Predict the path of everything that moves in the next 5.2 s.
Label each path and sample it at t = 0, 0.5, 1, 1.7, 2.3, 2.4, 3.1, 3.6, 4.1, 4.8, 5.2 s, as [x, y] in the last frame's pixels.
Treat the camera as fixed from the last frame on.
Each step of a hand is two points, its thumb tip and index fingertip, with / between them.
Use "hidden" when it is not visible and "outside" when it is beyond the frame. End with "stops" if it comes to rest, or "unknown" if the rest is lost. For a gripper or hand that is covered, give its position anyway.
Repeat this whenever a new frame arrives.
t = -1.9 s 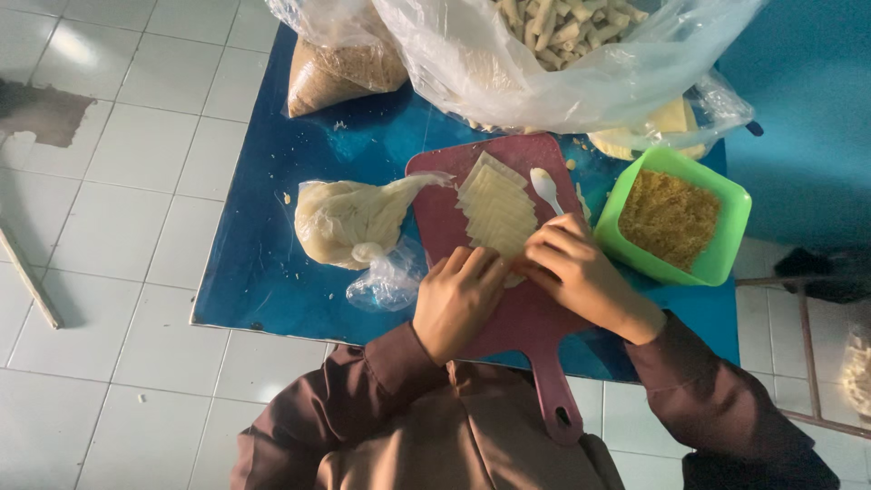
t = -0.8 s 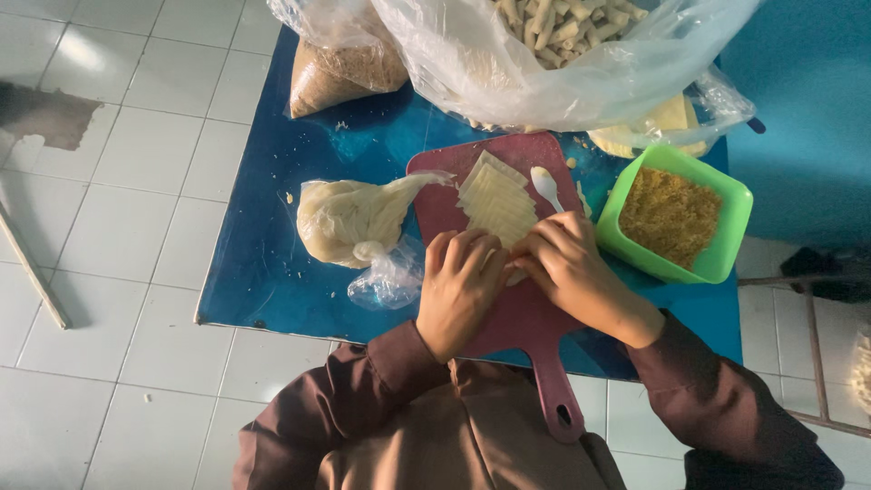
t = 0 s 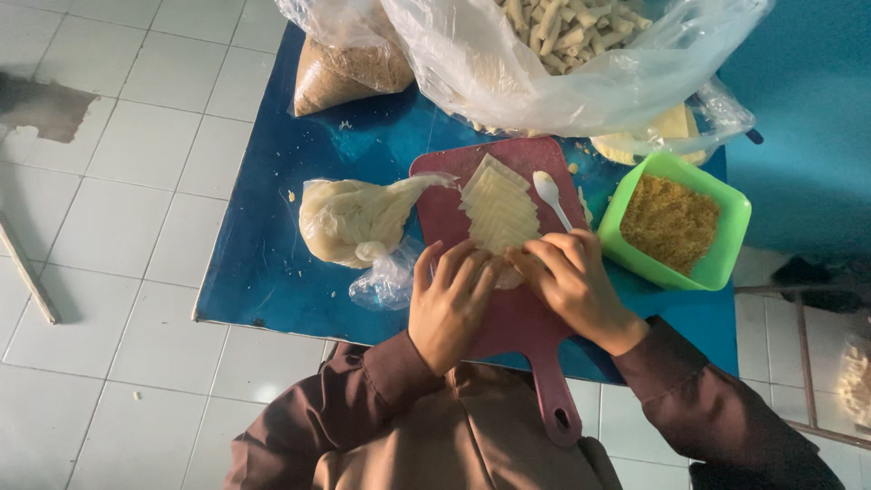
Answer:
pale spring roll wrapper: [508, 269] [505, 256] [500, 242] hidden hidden hidden hidden hidden hidden hidden hidden
left hand: [485, 290]/[497, 256] [481, 289]/[497, 245] [486, 296]/[499, 265] [484, 295]/[500, 270] [486, 280]/[480, 263] [488, 277]/[482, 259] [491, 281]/[487, 258] [493, 286]/[503, 255] [496, 279]/[502, 253] [492, 287]/[500, 265] [491, 301]/[509, 269]
right hand: [526, 271]/[509, 249] [523, 254]/[513, 243] [514, 249]/[505, 231] [688, 149]/[695, 140] [631, 218]/[637, 205] [650, 213]/[650, 204] [511, 271]/[508, 256] [534, 272]/[516, 260] [528, 268]/[522, 256] [506, 280]/[520, 271] [536, 270]/[541, 261]

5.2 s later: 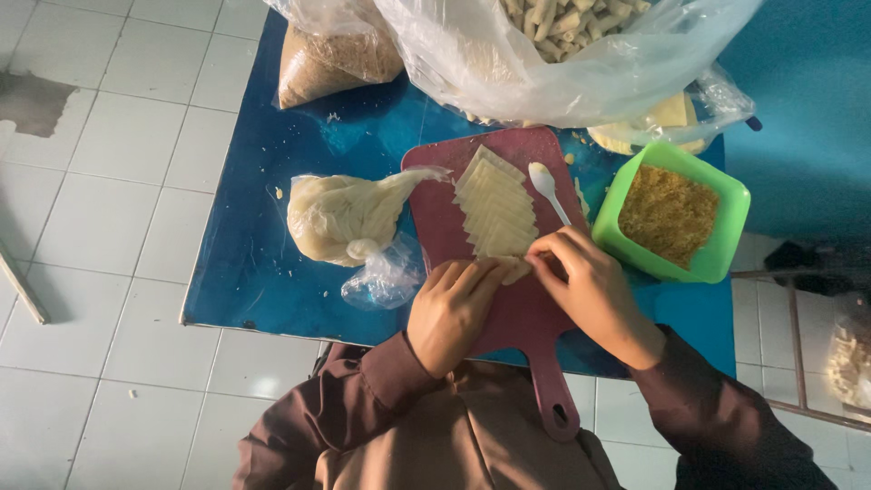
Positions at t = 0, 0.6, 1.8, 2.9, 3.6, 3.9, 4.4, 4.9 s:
left hand: [487, 296]/[505, 263] [487, 303]/[514, 262] [488, 300]/[516, 265] [503, 264]/[499, 254] [497, 257]/[491, 249] [495, 263]/[498, 251] [495, 271]/[495, 254] [491, 265]/[496, 253]
right hand: [532, 263]/[537, 254] [542, 263]/[550, 253] [531, 274]/[516, 255] [525, 274]/[518, 255] [519, 256]/[520, 242] [523, 263]/[517, 250] [518, 271]/[516, 255] [519, 276]/[519, 266]

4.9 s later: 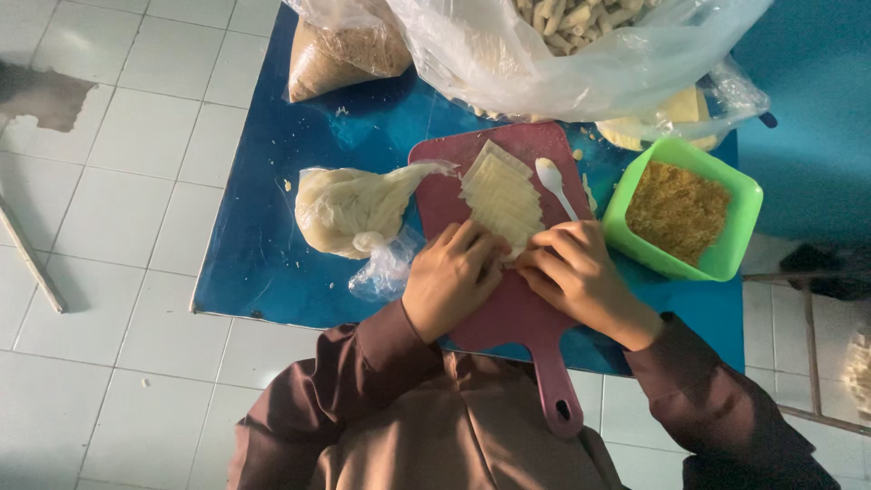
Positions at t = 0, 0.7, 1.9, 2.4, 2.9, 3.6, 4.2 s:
pale spring roll wrapper: [513, 257] [515, 256] [512, 256] [512, 254] [509, 251] [515, 243] [507, 226]
left hand: [497, 260]/[502, 249] [503, 260]/[503, 249] [496, 263]/[503, 247] [496, 257]/[504, 236] [491, 254]/[496, 235] [484, 272]/[501, 236] [491, 279]/[504, 255]
right hand: [525, 273]/[526, 262] [531, 263]/[529, 251] [527, 259]/[521, 245] [524, 251]/[520, 239] [522, 246]/[518, 233] [525, 247]/[517, 233] [525, 233]/[513, 222]

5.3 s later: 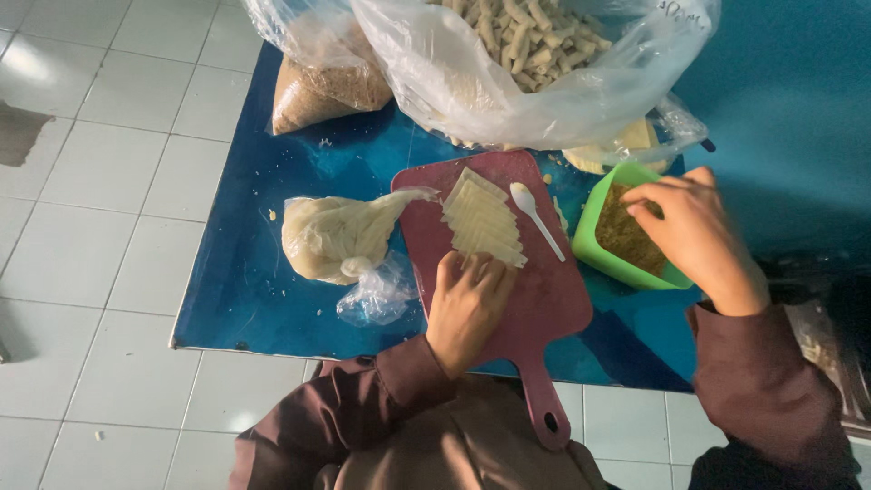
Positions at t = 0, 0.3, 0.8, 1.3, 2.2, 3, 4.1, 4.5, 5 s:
pale spring roll wrapper: [495, 249] [495, 249] [495, 249] [495, 249] [494, 266] [502, 268] [499, 268] [498, 274] [507, 270]
left hand: [499, 290]/[509, 265] [495, 289]/[512, 265] [472, 290]/[455, 274] [469, 285]/[452, 280] [477, 279]/[466, 276] [478, 293]/[487, 267] [480, 297]/[497, 267] [476, 296]/[492, 267] [484, 287]/[492, 268]
right hand: [629, 207]/[625, 195] [601, 226]/[600, 211] [614, 216]/[615, 208] [535, 252]/[535, 241] [504, 263]/[503, 254] [515, 268]/[524, 255] [509, 261]/[504, 250] [506, 271]/[500, 258] [513, 285]/[501, 263]

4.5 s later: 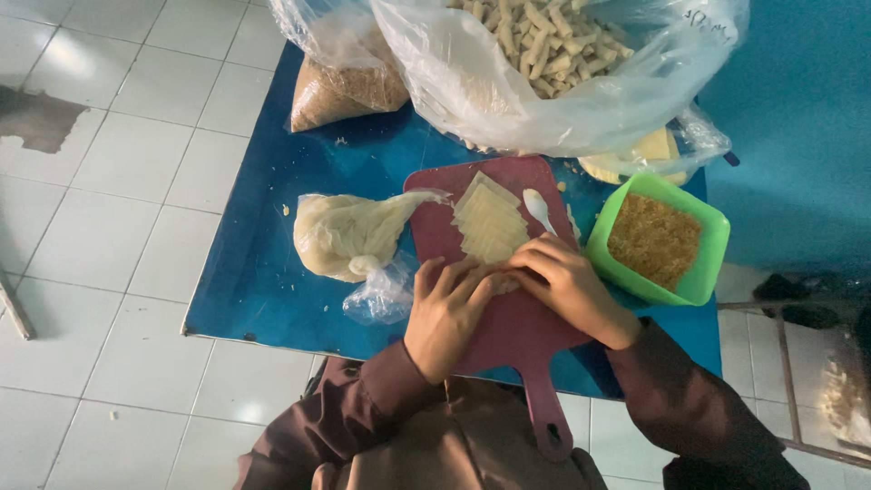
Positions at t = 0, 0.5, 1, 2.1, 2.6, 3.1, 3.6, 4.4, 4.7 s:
pale spring roll wrapper: [505, 280] [509, 277] [505, 272] [503, 267] [500, 265] [501, 263] [500, 261] [498, 244] [499, 234]
left hand: [484, 301]/[501, 272] [492, 292]/[501, 274] [492, 268]/[486, 258] [485, 281]/[492, 265] [489, 271]/[490, 256] [488, 272]/[490, 251] [479, 269]/[488, 250] [473, 280]/[481, 262] [477, 280]/[482, 264]
right hand: [516, 277]/[510, 264] [521, 292]/[511, 269] [510, 292]/[505, 266] [510, 278]/[509, 262] [511, 271]/[510, 257] [509, 269]/[509, 258] [507, 264]/[509, 255] [512, 249]/[505, 236] [505, 246]/[502, 232]

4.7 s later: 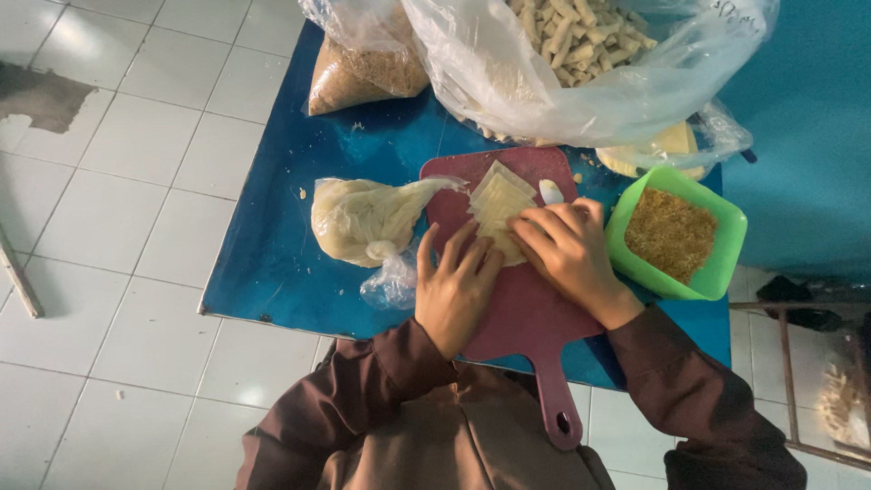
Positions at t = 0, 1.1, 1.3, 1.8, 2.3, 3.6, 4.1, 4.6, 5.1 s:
left hand: [488, 270]/[493, 254] [492, 259]/[481, 252] [486, 258]/[480, 252] [487, 262]/[496, 249] [491, 260]/[495, 251] [495, 257]/[500, 241] [487, 281]/[511, 251] stops
right hand: [517, 237]/[514, 223] [625, 230]/[629, 216] [629, 227]/[636, 217] [652, 221]/[654, 213] [541, 232]/[543, 223] [521, 246]/[526, 238] [537, 252]/[544, 241] [521, 248]/[524, 236] [524, 258]/[517, 245]

